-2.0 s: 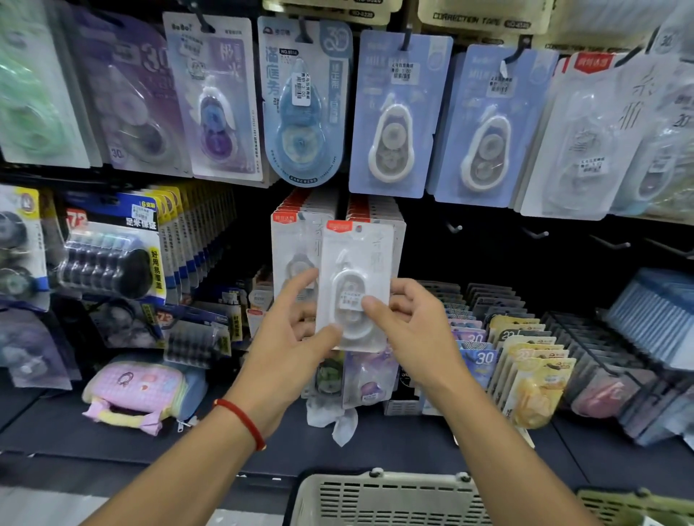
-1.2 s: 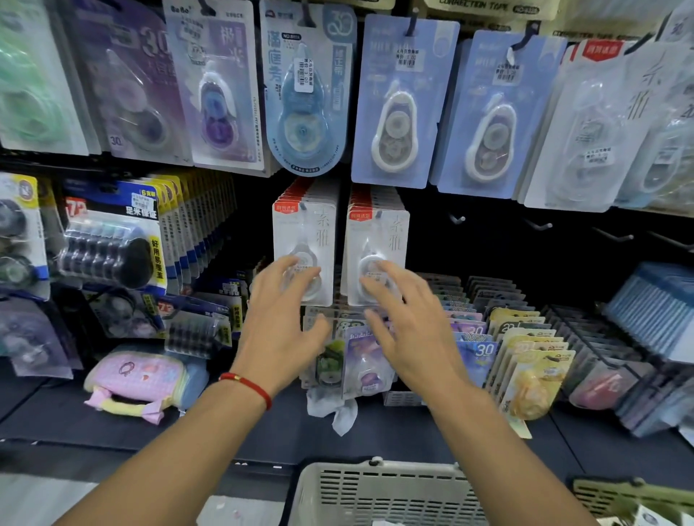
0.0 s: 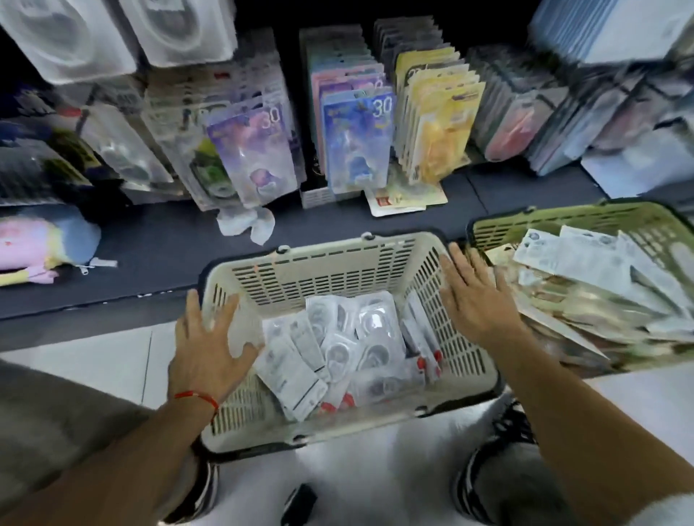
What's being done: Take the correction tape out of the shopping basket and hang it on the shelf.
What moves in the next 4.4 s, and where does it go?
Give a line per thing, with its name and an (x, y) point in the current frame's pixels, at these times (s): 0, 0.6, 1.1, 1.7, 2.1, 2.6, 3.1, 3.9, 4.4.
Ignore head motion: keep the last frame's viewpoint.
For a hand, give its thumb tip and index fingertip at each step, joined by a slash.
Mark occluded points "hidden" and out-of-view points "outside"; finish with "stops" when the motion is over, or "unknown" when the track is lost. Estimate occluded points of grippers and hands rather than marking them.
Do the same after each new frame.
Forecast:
beige shopping basket: (347, 338) (411, 323) (419, 318) (411, 319) stops
white correction tape pack: hidden hidden hidden hidden hidden hidden hidden (408, 312) (379, 314)
white correction tape pack: (385, 383) (385, 383) (385, 383) (385, 383) (435, 352) (408, 337) (380, 340) (376, 309) (348, 305)
white correction tape pack: hidden hidden hidden (387, 321) (376, 310) (380, 316) (354, 321) (357, 305) (334, 306)
left hand: (253, 345)/(230, 296) (321, 324)/(299, 283) (322, 332)/(303, 288) (381, 344)/(373, 326) (369, 335)/(371, 310) (405, 347)/(390, 322) (380, 346)/(364, 324) (399, 323)/(373, 302) (385, 334)/(356, 309)
right hand: (444, 285)/(445, 253) (507, 282)/(505, 240) (479, 333)/(482, 320) (442, 316)/(438, 314) (450, 338)/(453, 334) (411, 295)/(417, 299) (472, 329)/(454, 300) (400, 281)/(413, 313) (434, 351)/(446, 319)

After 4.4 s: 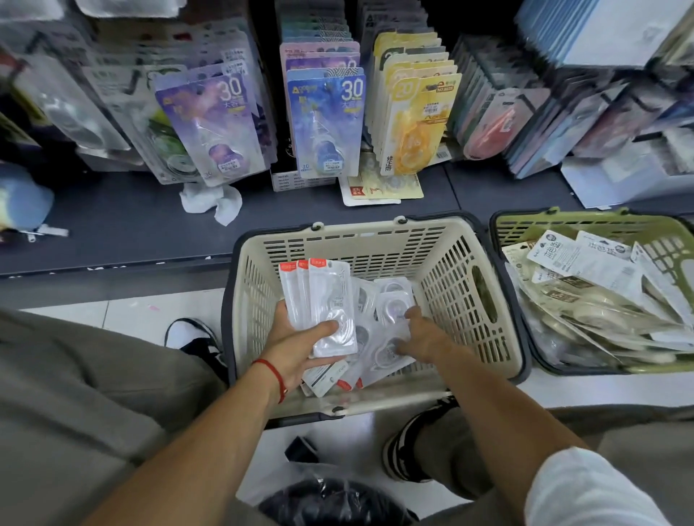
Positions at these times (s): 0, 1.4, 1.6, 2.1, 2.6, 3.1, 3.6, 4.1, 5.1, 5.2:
white correction tape pack: (385, 349) outside outside outside hidden hidden hidden hidden hidden hidden
white correction tape pack: (333, 307) outside outside outside outside outside outside hidden hidden hidden
white correction tape pack: (305, 295) outside outside outside outside outside outside outside hidden hidden
white correction tape pack: (291, 295) outside outside outside outside outside outside outside outside outside
left hand: (339, 328)/(314, 299) outside outside outside outside outside outside outside outside outside
right hand: (393, 347)/(409, 316) outside outside outside outside outside outside outside outside outside

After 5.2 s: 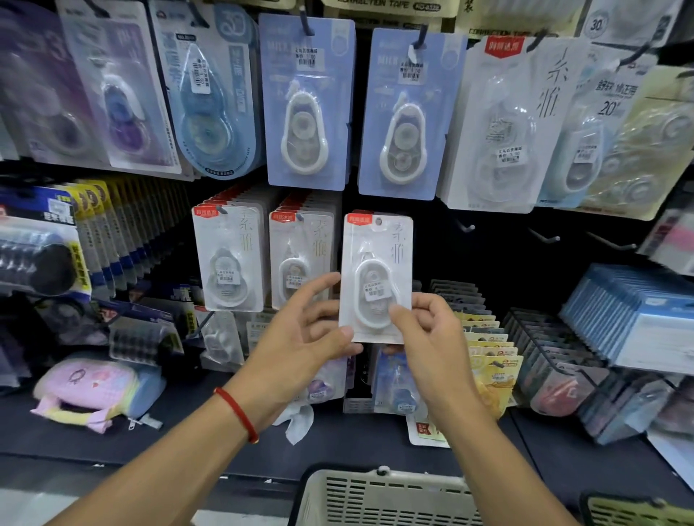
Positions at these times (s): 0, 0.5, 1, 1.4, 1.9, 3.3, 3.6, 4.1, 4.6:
white correction tape pack: (376, 278) (379, 272) (379, 242) (378, 234) (373, 222) stops
white correction tape pack: hidden hidden hidden hidden hidden outside outside outside (264, 517)
left hand: (348, 331)/(340, 278) (320, 326)/(328, 277) (305, 326)/(318, 269) (300, 327)/(318, 274) outside outside outside outside outside/(284, 522)
right hand: (392, 307)/(395, 301) (388, 322)/(404, 305) (367, 300)/(361, 260) (378, 299)/(359, 260) (409, 489)/(401, 491) outside outside outside outside

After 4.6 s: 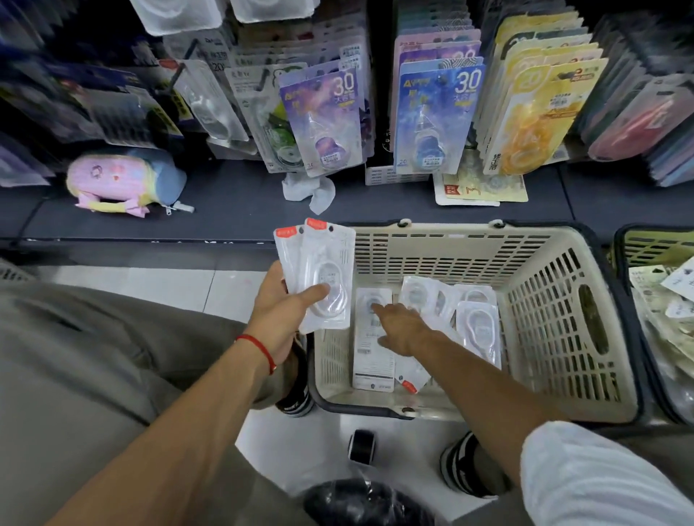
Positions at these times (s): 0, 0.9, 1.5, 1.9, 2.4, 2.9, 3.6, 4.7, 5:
white correction tape pack: hidden (409, 357) (405, 351) (456, 211) outside outside outside hidden hidden
white correction tape pack: hidden (375, 276) (365, 279) (388, 237) outside outside outside outside hidden
white correction tape pack: (326, 275) (332, 266) (336, 260) (349, 204) outside outside outside outside outside
white correction tape pack: (290, 258) (327, 270) (322, 266) (325, 215) outside outside outside outside outside
left hand: (327, 289)/(310, 262) (381, 275)/(375, 263) (374, 290)/(351, 267) (396, 253)/(363, 206) outside outside outside outside outside
right hand: (380, 338)/(376, 302) (414, 290)/(387, 280) (431, 366)/(430, 351) (469, 237)/(450, 220) (423, 12)/(413, 25) outside outside outside outside

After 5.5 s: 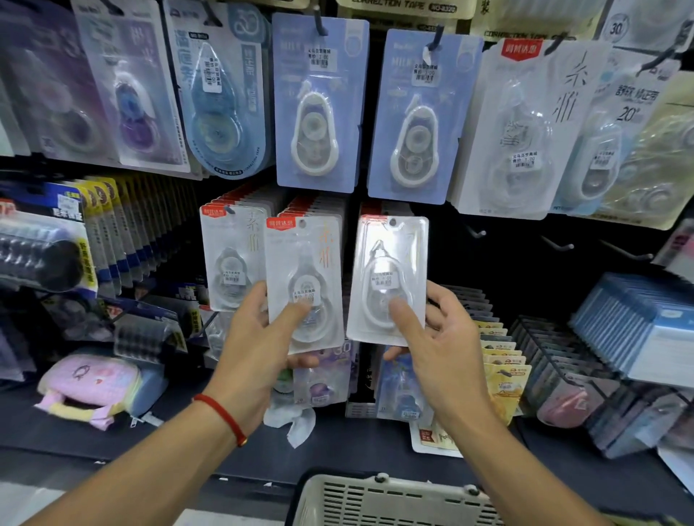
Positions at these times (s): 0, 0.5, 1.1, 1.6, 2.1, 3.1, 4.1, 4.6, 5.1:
white correction tape pack: (304, 282) (300, 273) (380, 286) (386, 283) (377, 248) (379, 239) stops
left hand: (306, 300)/(303, 283) (295, 303)/(297, 282) (350, 332)/(344, 270) (341, 336)/(347, 287) (313, 326)/(323, 268) outside/(377, 515) outside outside outside
right hand: (396, 302)/(404, 282) (395, 303)/(406, 293) (388, 312)/(394, 297) (393, 315)/(401, 293) (369, 311)/(367, 270) (450, 494)/(440, 496) outside outside outside

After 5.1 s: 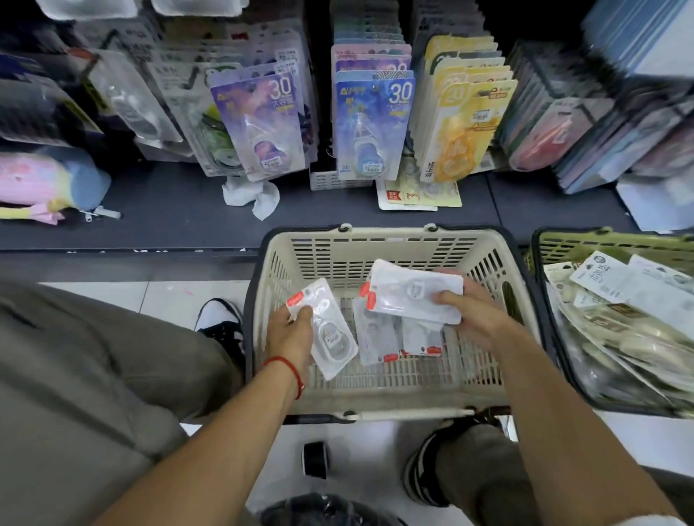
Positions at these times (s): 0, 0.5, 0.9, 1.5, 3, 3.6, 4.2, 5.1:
white correction tape pack: hidden hidden hidden (365, 341) (408, 103) outside outside hidden
white correction tape pack: (415, 291) (335, 291) (324, 308) (314, 309) (332, 124) outside outside outside
white correction tape packs: (323, 329) (339, 340) (319, 356) (309, 360) hidden outside outside outside
left hand: (308, 309)/(308, 300) (352, 311)/(325, 282) (338, 323)/(308, 292) (331, 327)/(298, 293) (359, 130)/(336, 91) outside outside outside
right hand: (426, 298)/(428, 273) (354, 305)/(352, 309) (363, 330)/(387, 305) (368, 342)/(373, 307) (407, 107)/(394, 110) outside outside outside

